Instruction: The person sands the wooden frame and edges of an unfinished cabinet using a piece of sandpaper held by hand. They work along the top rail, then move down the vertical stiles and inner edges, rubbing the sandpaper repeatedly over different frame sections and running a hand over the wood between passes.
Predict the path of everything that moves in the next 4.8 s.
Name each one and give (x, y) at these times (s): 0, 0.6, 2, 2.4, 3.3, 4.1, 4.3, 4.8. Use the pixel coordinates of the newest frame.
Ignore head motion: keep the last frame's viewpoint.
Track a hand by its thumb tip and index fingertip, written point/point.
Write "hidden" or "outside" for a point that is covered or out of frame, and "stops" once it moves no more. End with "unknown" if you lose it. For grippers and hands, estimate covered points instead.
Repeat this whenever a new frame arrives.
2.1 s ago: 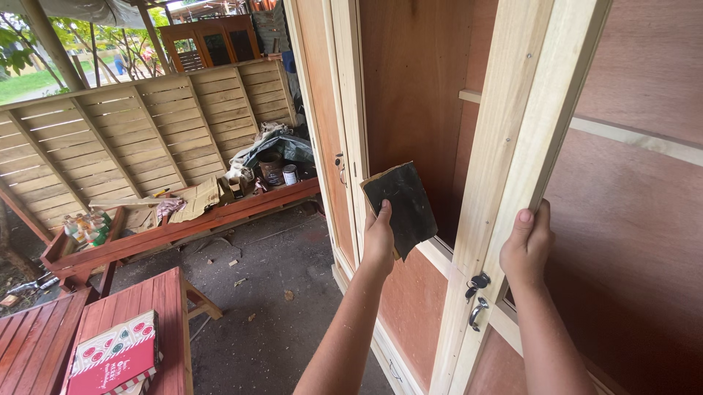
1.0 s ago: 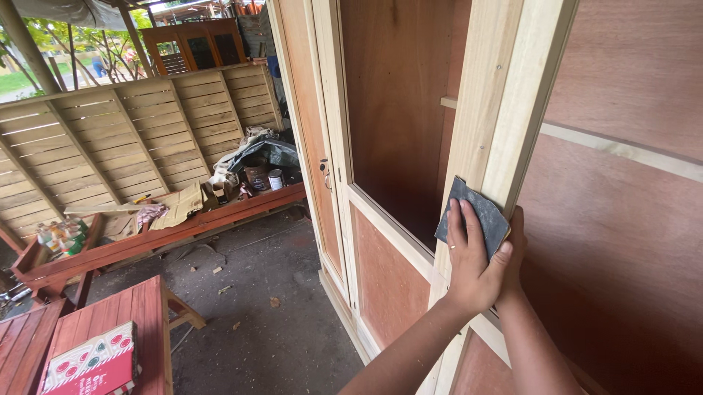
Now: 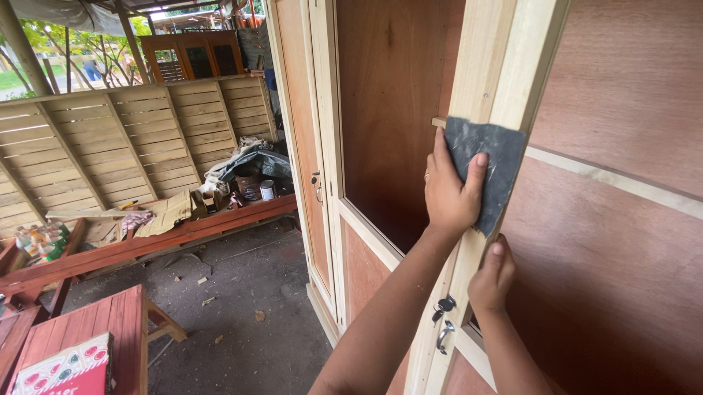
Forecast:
dark gray sandpaper piece: (487, 167) (484, 121) (502, 149) (480, 191) (454, 220) (474, 101) (463, 131) (466, 108)
left hand: (487, 150)/(435, 122) (489, 79)/(448, 56) (501, 145)/(468, 103) (480, 184)/(452, 145) (457, 239)/(441, 213) (470, 131)/(454, 97) (464, 157)/(445, 122) (461, 137)/(445, 103)
right hand: (499, 244)/(481, 234) (477, 190)/(487, 179) (512, 232)/(485, 248) (506, 243)/(475, 239) (493, 238)/(462, 235) (490, 231)/(466, 240) (489, 225)/(463, 229) (484, 217)/(453, 217)

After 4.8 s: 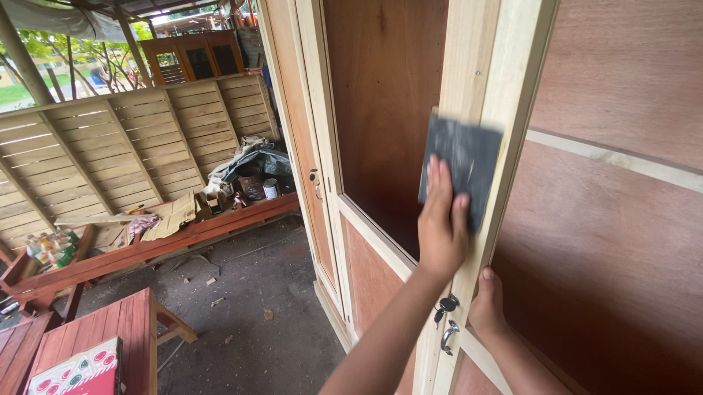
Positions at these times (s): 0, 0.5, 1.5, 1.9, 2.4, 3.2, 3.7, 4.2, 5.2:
dark gray sandpaper piece: (464, 169) (438, 222) (248, 226) (235, 250) (263, 251) (245, 248) (259, 253) (357, 204) (351, 228)
left hand: (461, 197)/(443, 164) (448, 248)/(397, 196) (207, 212)/(216, 228) (194, 237)/(202, 251) (229, 241)/(235, 252) (217, 230)/(224, 243) (241, 222)/(250, 232) (268, 215)/(274, 218) (335, 163)/(324, 136)
right hand: (489, 261)/(459, 254) (478, 259)/(508, 239) (253, 227)/(263, 216) (245, 249)/(250, 237) (268, 243)/(264, 239) (252, 241)/(249, 242) (260, 246)/(260, 246) (340, 218)/(353, 193) (332, 228)/(337, 208)

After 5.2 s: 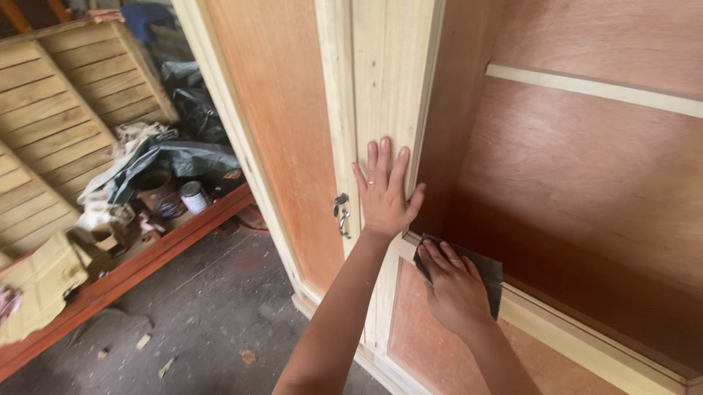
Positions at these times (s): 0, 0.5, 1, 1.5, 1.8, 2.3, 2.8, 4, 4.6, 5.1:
dark gray sandpaper piece: (466, 274) (444, 260) (448, 266) (441, 262) (445, 263) (450, 265) (450, 263) (369, 237) (424, 253) (426, 262)
left hand: (422, 182)/(405, 144) (416, 184)/(401, 149) (413, 187)/(400, 156) (413, 190)/(399, 159) (414, 192)/(400, 162) (417, 192)/(403, 161) (419, 190)/(406, 160) (287, 248)/(282, 226) (355, 228)/(359, 203) (370, 233)/(380, 219)
right hand: (432, 279)/(422, 244) (419, 263)/(413, 235) (421, 268)/(410, 237) (418, 266)/(411, 234) (418, 262)/(415, 236) (416, 262)/(414, 232) (420, 252)/(421, 226) (372, 248)/(381, 222) (408, 248)/(406, 217) (409, 258)/(411, 225)

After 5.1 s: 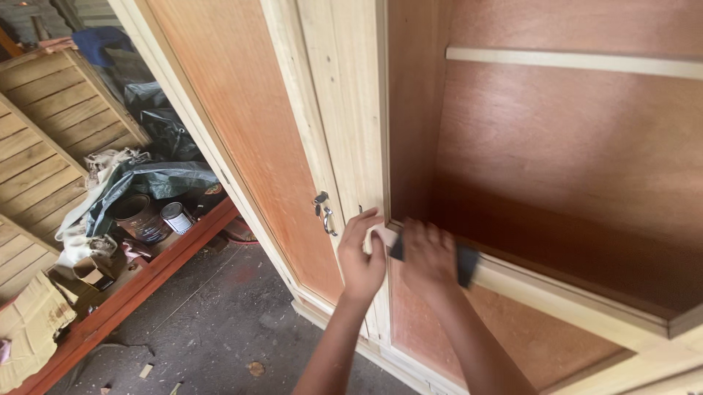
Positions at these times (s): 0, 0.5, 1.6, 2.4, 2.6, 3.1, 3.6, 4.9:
dark gray sandpaper piece: (435, 257) (492, 283) (576, 311) (570, 312) (569, 303) (562, 307) (534, 305) outside
left hand: (372, 235)/(380, 218) (429, 223)/(441, 212) (540, 241)/(539, 239) (534, 251)/(530, 243) (532, 253)/(528, 246) (530, 257)/(525, 249) (520, 227)/(530, 226) (621, 302)/(652, 294)
right hand: (416, 255)/(412, 219) (465, 280)/(464, 237) (613, 342)/(618, 302) (606, 335)/(613, 300) (603, 334)/(613, 299) (592, 342)/(609, 297) (566, 345)/(563, 300) outside

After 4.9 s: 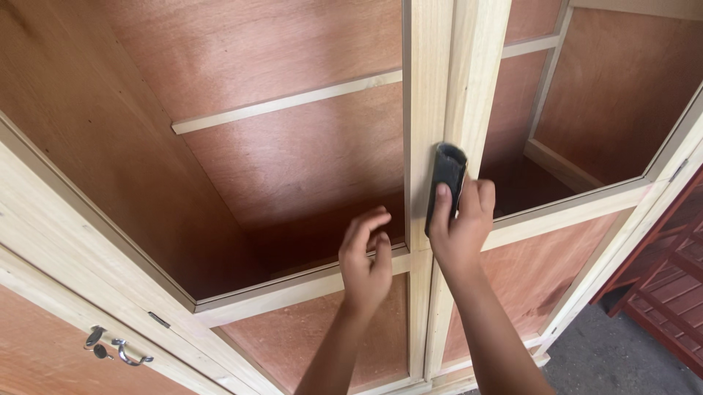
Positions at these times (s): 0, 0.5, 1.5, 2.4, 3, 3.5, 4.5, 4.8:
dark gray sandpaper piece: (446, 184) (430, 202) (420, 191) (436, 194) (424, 209) (420, 202) (423, 194) (467, 54)
left hand: (382, 233)/(389, 217) (385, 237)/(378, 230) (392, 238)/(386, 233) (430, 148)/(474, 156) (428, 147)/(488, 161) (429, 147)/(490, 164) (429, 141)/(496, 159) (426, 142)/(488, 140)
right hand: (443, 188)/(451, 177) (423, 201)/(436, 187) (434, 205)/(439, 171) (423, 208)/(446, 176) (391, 221)/(442, 189) (384, 216)/(441, 182) (383, 205)/(450, 166) (413, 128)/(489, 68)

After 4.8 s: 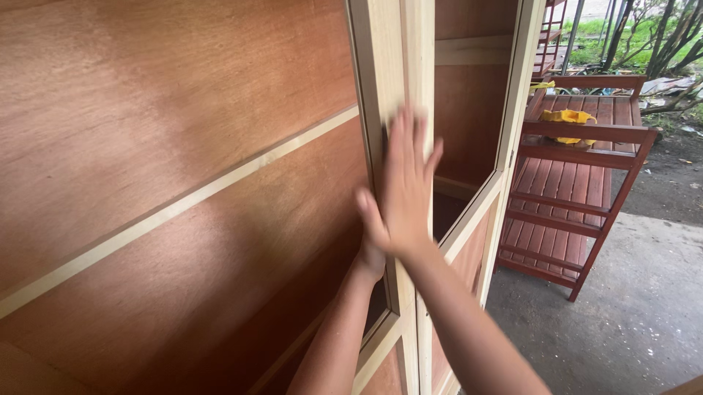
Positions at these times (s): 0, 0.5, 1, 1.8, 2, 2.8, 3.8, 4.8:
dark gray sandpaper piece: (388, 134) (389, 131) (390, 142) (402, 254) (403, 262) (357, 324) (356, 274) (371, 259)
left hand: (365, 205)/(398, 186) (368, 207)/(403, 186) (371, 207)/(400, 187) (369, 200)/(402, 198) (374, 234)/(360, 218) (340, 306)/(361, 281) (369, 255)/(362, 257) (386, 242)/(380, 241)
right hand: (367, 199)/(405, 140) (370, 199)/(405, 140) (373, 204)/(409, 147) (381, 284)/(411, 243) (396, 277)/(410, 245) (364, 313)/(368, 298) (395, 263)/(402, 263) (398, 241)/(416, 192)

